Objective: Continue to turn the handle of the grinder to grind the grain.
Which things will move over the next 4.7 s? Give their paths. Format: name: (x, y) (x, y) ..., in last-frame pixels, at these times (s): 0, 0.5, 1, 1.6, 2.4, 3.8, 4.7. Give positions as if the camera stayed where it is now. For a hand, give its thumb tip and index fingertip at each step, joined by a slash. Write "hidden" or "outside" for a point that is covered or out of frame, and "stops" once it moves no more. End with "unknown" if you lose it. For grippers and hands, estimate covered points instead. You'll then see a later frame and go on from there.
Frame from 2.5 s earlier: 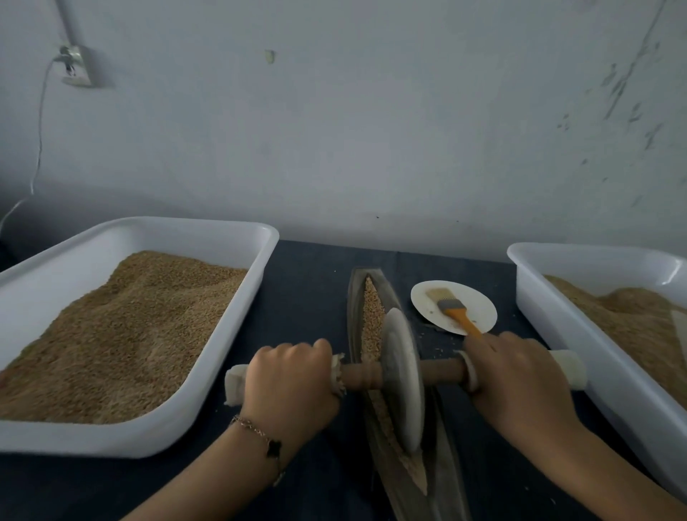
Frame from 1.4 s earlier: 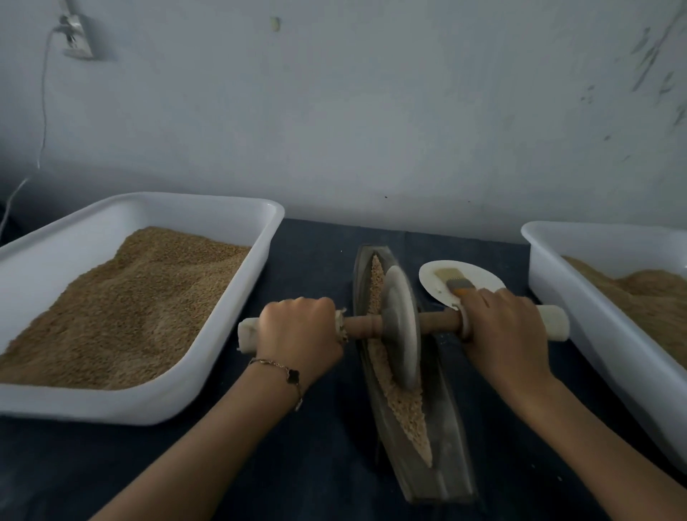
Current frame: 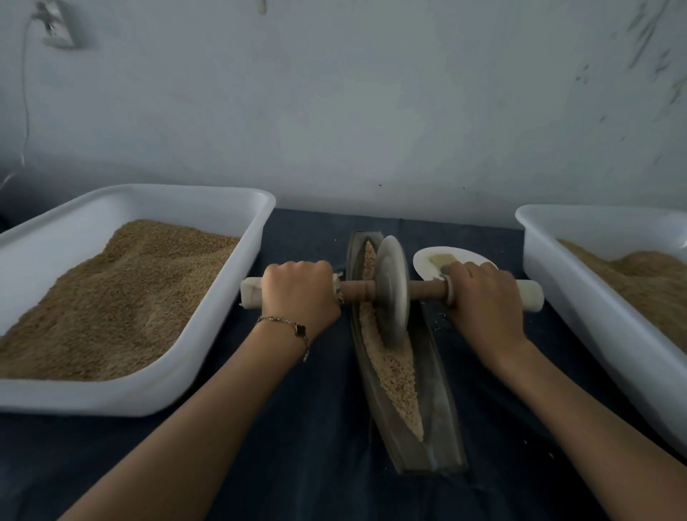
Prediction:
metal grinding wheel with wooden axle handles: (392, 290) (394, 302) (384, 264) (404, 330) (385, 273) (409, 325) (384, 278)
left hand: (328, 286)/(320, 289) (330, 295)/(317, 305) (312, 296)/(313, 292) (306, 320)/(311, 330) (331, 272)/(318, 275) (339, 311)/(327, 310) (326, 275)/(317, 276)
right hand: (457, 291)/(456, 286) (452, 304)/(453, 287) (434, 268)/(439, 271) (486, 342)/(480, 323) (437, 267)/(442, 264) (481, 344)/(487, 338) (459, 275)/(457, 272)

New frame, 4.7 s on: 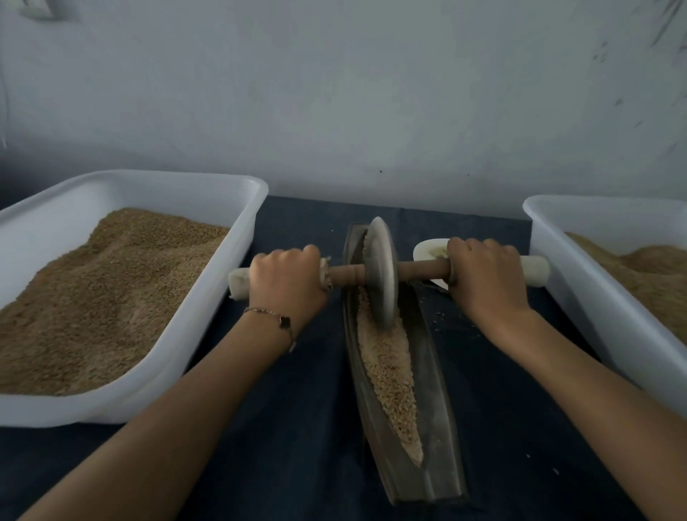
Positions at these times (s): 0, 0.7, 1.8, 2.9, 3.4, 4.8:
metal grinding wheel with wooden axle handles: (381, 273) (395, 341) (399, 325) (392, 286) (399, 329) (394, 299)
left hand: (320, 269)/(311, 270) (312, 335)/(299, 343) (319, 310)/(308, 321) (324, 282)/(312, 288) (307, 351)/(304, 343) (326, 290)/(311, 294)
right hand: (461, 270)/(459, 268) (503, 345)/(502, 333) (491, 341)/(491, 324) (470, 294)/(473, 283) (493, 328)/(494, 321) (474, 301)/(470, 292)

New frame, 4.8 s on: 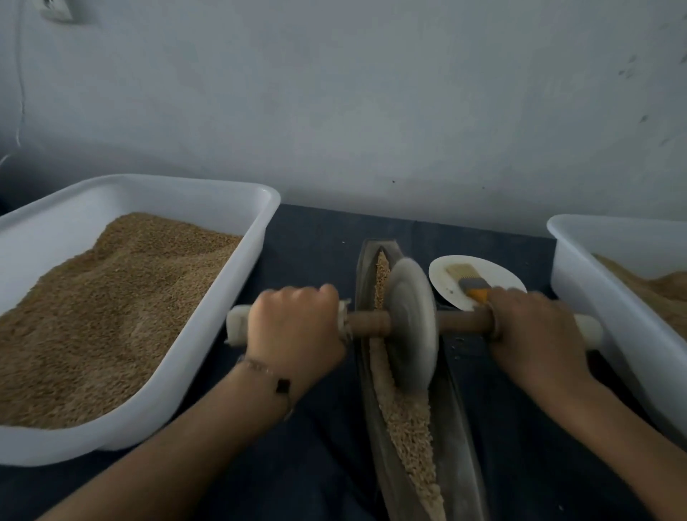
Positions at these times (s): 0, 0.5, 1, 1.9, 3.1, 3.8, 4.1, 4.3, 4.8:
metal grinding wheel with wooden axle handles: (411, 323) (393, 314) (411, 367) (414, 341) (398, 295) (396, 313) (396, 270) (393, 290) (432, 376)
left hand: (340, 311)/(324, 316) (329, 310)/(317, 316) (328, 358)/(316, 362) (317, 355)/(316, 347) (335, 291)/(321, 298) (331, 306)/(321, 312) (343, 263)/(329, 270) (338, 286)/(326, 288) (326, 402)/(325, 382)
right hand: (496, 327)/(492, 318) (500, 317)/(498, 308) (533, 370)/(533, 362) (515, 357)/(516, 341) (495, 294)/(495, 289) (486, 320)/(484, 309) (464, 266)/(465, 264) (478, 296)/(480, 289) (515, 398)/(527, 391)

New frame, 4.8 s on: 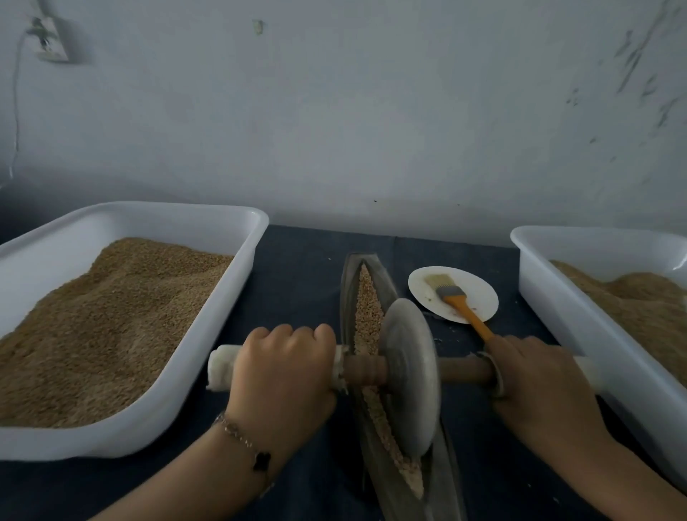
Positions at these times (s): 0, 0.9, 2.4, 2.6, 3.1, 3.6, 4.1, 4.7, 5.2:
metal grinding wheel with wooden axle handles: (410, 374) (378, 319) (402, 379) (392, 361) (378, 289) (383, 334) (385, 333) (368, 295) (399, 375)
left hand: (315, 403)/(313, 382) (322, 317)/(309, 323) (326, 376)/(315, 372) (324, 356)/(317, 352) (331, 286)/(316, 286) (321, 334)/(311, 329) (319, 324)/(310, 324) (322, 298)/(308, 305) (303, 404)/(302, 390)
right hand: (486, 391)/(494, 382) (462, 321)/(461, 310) (499, 400)/(493, 376) (489, 373)/(480, 352) (441, 289)/(443, 278) (477, 341)/(472, 324) (475, 348)/(467, 331) (440, 284)/(436, 267) (518, 403)/(507, 379)

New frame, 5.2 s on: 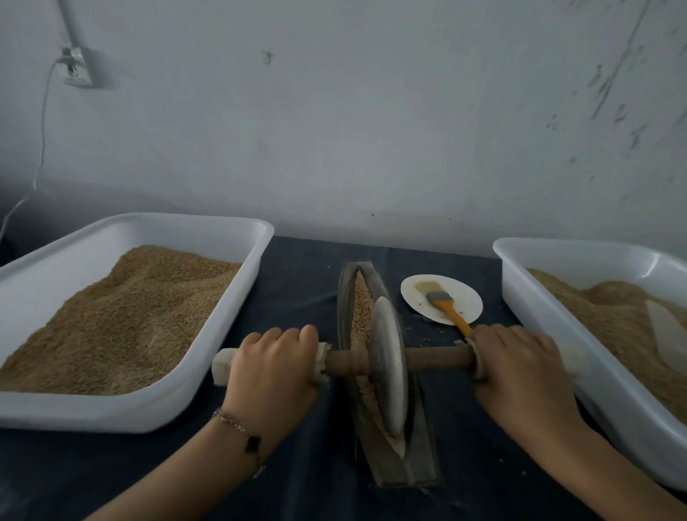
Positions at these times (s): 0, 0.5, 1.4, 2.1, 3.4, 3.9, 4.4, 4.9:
metal grinding wheel with wooden axle handles: (388, 363) (360, 292) (375, 340) (374, 315) (378, 326) (382, 343) (368, 285) (380, 367)
left hand: (303, 389)/(303, 374) (315, 305)/(307, 305) (313, 337)/(304, 336) (316, 309)/(308, 313) (319, 325)/(310, 326) (312, 333)/(307, 332) (315, 278)/(306, 288) (302, 371)/(292, 372)
right hand: (493, 390)/(481, 366) (424, 277)/(426, 273) (457, 352)/(454, 330) (442, 308)/(432, 296) (447, 319)/(438, 310) (457, 340)/(454, 337) (426, 271)/(434, 277) (496, 382)/(480, 357)

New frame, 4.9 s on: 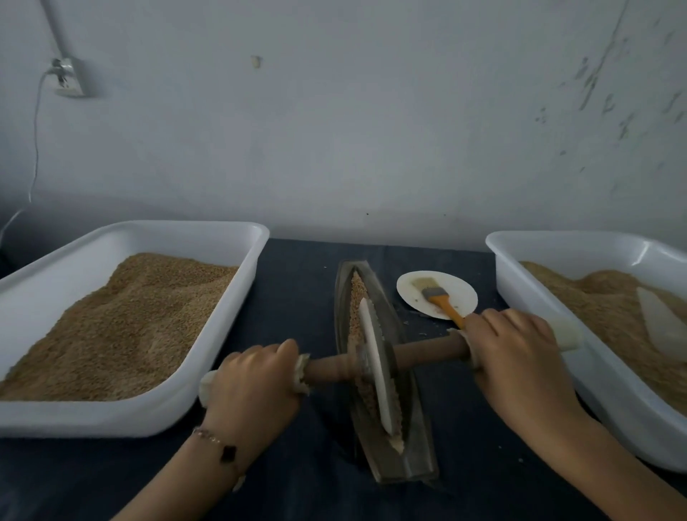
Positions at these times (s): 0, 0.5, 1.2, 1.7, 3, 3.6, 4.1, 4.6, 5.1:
metal grinding wheel with wooden axle handles: (378, 363) (365, 308) (368, 329) (368, 322) (374, 327) (367, 313) (376, 348) (370, 291) (385, 355)
left hand: (302, 370)/(292, 371) (306, 309)/(300, 311) (302, 340)/(292, 338) (299, 326)/(291, 331) (303, 323)/(294, 326) (302, 311)/(293, 314) (297, 345)/(287, 349) (302, 291)/(296, 296) (300, 355)/(290, 352)
right hand: (492, 373)/(475, 350) (429, 296)/(433, 294) (453, 331)/(454, 312) (435, 313)/(439, 307) (452, 332)/(449, 316) (441, 310)/(443, 298) (482, 366)/(471, 342) (437, 285)/(437, 283) (490, 369)/(478, 349)

